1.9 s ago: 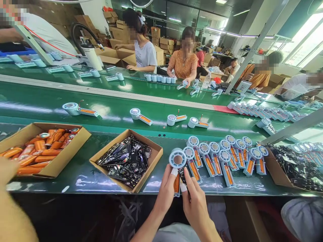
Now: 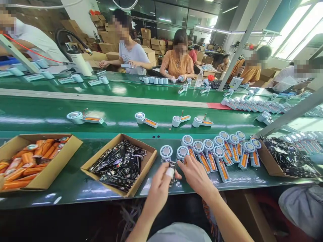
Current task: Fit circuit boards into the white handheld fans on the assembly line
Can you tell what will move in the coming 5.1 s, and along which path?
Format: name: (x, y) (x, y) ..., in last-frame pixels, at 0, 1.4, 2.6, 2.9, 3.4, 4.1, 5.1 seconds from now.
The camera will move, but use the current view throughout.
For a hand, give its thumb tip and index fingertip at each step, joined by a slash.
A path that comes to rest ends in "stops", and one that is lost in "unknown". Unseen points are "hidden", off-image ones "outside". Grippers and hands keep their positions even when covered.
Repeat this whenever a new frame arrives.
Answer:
pale blue-white handheld fan: (184, 159) (179, 172) (179, 173) (179, 175) stops
black circuit board: (172, 171) (168, 180) (170, 180) (169, 179) (167, 178) stops
left hand: (171, 168)/(174, 171) (170, 180)/(172, 184) (167, 185)/(172, 187) (166, 183)/(169, 190) (165, 182)/(171, 180) (164, 184)/(167, 179) (168, 182)/(168, 176)
right hand: (186, 166)/(180, 165) (178, 177)/(176, 181) (177, 177)/(173, 180) (178, 177)/(171, 176) (185, 175)/(181, 167) (176, 177)/(168, 177) (176, 175)/(171, 176)

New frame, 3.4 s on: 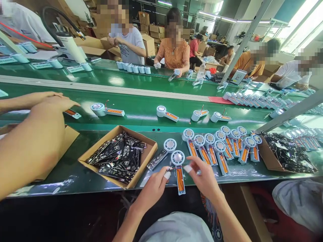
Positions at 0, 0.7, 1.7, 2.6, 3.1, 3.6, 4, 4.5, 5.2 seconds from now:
black circuit board: (168, 171) (167, 175) (167, 173) (162, 173) (164, 174) (164, 176) (167, 178) (168, 175) (177, 196)
left hand: (166, 174)/(171, 172) (165, 176)/(168, 172) (169, 175)/(169, 169) (166, 172)/(169, 166) (160, 183)/(174, 171) (165, 176)/(168, 167) (168, 180)/(173, 172) (168, 176)/(175, 171) (177, 175)/(178, 173)
right hand: (186, 168)/(183, 160) (177, 170)/(169, 170) (177, 168)/(172, 169) (183, 167)/(175, 164) (179, 166)/(178, 164) (175, 170)/(172, 170) (178, 171)/(173, 172) (176, 170)/(170, 171) (177, 177)/(179, 178)

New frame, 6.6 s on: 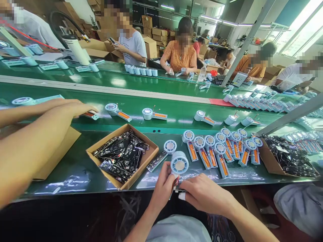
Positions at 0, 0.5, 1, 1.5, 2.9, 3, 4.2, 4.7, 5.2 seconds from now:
pale blue-white handheld fan: (164, 154) (164, 154) (164, 154) (164, 154) (187, 103) (192, 104) (210, 111) stops
pale blue-white handheld fan: (177, 171) (178, 169) (177, 165) (173, 162) (193, 105) (199, 106) (214, 108) stops
pale blue-white handheld fan: (90, 114) (90, 114) (90, 114) (90, 114) (90, 114) (90, 114) (90, 114) (116, 86) (177, 190)
pale blue-white handheld fan: (117, 112) (117, 112) (117, 112) (117, 112) (117, 112) (117, 112) (116, 99) (130, 96) (186, 178)
pale blue-white handheld fan: (153, 114) (153, 114) (153, 114) (153, 114) (153, 114) (153, 114) (125, 97) (139, 98) (194, 170)
black circuit board: (157, 161) (157, 161) (157, 161) (157, 161) (191, 109) (194, 109) (214, 114) stops
black circuit board: (180, 189) (182, 176) (181, 175) (178, 178) hidden hidden hidden hidden hidden
left hand: (177, 171)/(176, 168) (180, 176)/(177, 166) (175, 170)/(173, 161) (174, 166)/(171, 160) (166, 167)/(170, 163) (166, 167)/(172, 163) (164, 170)/(171, 165) (162, 166)/(168, 163) (163, 181)/(164, 168)
right hand: (186, 192)/(182, 193) (183, 172)/(187, 187) (184, 180)/(181, 165) (181, 181)/(176, 161) (191, 114)/(193, 113) (192, 112)/(194, 109) (129, 107)/(131, 105) (125, 111)/(135, 108) (179, 191)/(184, 177)

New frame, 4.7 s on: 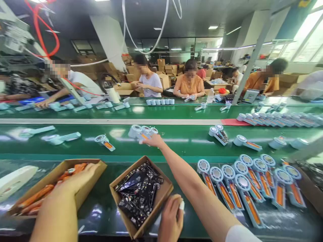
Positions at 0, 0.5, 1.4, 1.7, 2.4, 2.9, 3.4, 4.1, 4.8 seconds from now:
pale blue-white handheld fan: (138, 134) (190, 241) (188, 201) (186, 196) (188, 205) (187, 206) (186, 212) (185, 211) (186, 219)
pale blue-white handheld fan: (148, 133) (203, 228) (201, 197) (197, 190) (200, 198) stops
pale blue-white handheld fan: (155, 133) (213, 215) (213, 196) stops
black circuit board: hidden hidden hidden hidden (163, 211) (168, 213) (173, 225) (178, 222) (175, 221)
left hand: (177, 207)/(183, 202) (178, 231)/(179, 213) (162, 196)/(165, 187) (153, 186)/(155, 190) (165, 220)/(159, 212) (172, 220)/(173, 212) (175, 227)/(179, 233) (175, 232)/(179, 222) (173, 227)/(178, 220)
right hand: (143, 144)/(151, 139) outside/(203, 223) (221, 207)/(219, 188) (192, 205)/(188, 198) (198, 214)/(190, 210) (192, 219)/(183, 220) (185, 220)/(179, 222) (188, 220)/(185, 229) (194, 220)/(186, 211)

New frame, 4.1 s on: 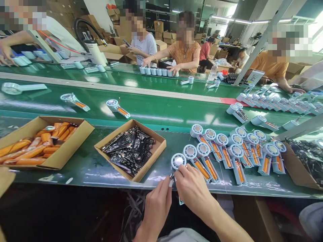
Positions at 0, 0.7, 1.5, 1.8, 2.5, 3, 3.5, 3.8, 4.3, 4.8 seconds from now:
pale blue-white handheld fan: (179, 169) (180, 175) (178, 173) (179, 173) (180, 174) (180, 176) (181, 178) (182, 178) (180, 179) (180, 175)
black circuit board: (171, 178) (169, 177) (170, 180) (168, 181) (173, 183) (164, 188) (166, 185) (165, 187) (168, 185) (173, 184)
left hand: (169, 185)/(172, 178) (167, 181)/(172, 176) (167, 184)/(170, 181) (172, 184)/(174, 184) (168, 189)/(174, 177) (168, 187)/(174, 179) (163, 187)/(170, 174) (160, 195)/(177, 180) (165, 189)/(168, 178) (168, 193)/(174, 181)
right hand: (181, 177)/(178, 183) (188, 176)/(181, 168) (178, 181)/(171, 184) (180, 180)/(172, 183) (181, 178)/(178, 184) (181, 177)/(171, 177) (194, 185)/(187, 178) (188, 179)/(181, 173) (180, 179)/(176, 180) (180, 182)/(174, 188)

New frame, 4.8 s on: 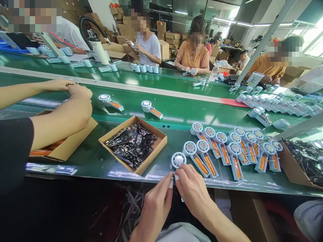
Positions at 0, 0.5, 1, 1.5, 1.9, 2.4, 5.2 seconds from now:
pale blue-white handheld fan: (180, 169) (180, 172) (180, 172) (182, 175) (177, 169) (180, 174) (183, 156)
black circuit board: (173, 177) (169, 178) (191, 198) (195, 206) (197, 174) (184, 184) (181, 165)
left hand: (168, 185)/(175, 174) (168, 181)/(176, 176) (167, 184)/(175, 171) (186, 179)/(188, 172) (177, 172)/(180, 168) (177, 173)/(184, 170) unknown
right hand: (180, 175)/(174, 181) (178, 173)/(170, 175) (182, 175)/(178, 176) (185, 185)/(185, 183) (192, 173)/(188, 169) (179, 186)/(189, 199) (202, 157)/(198, 154)

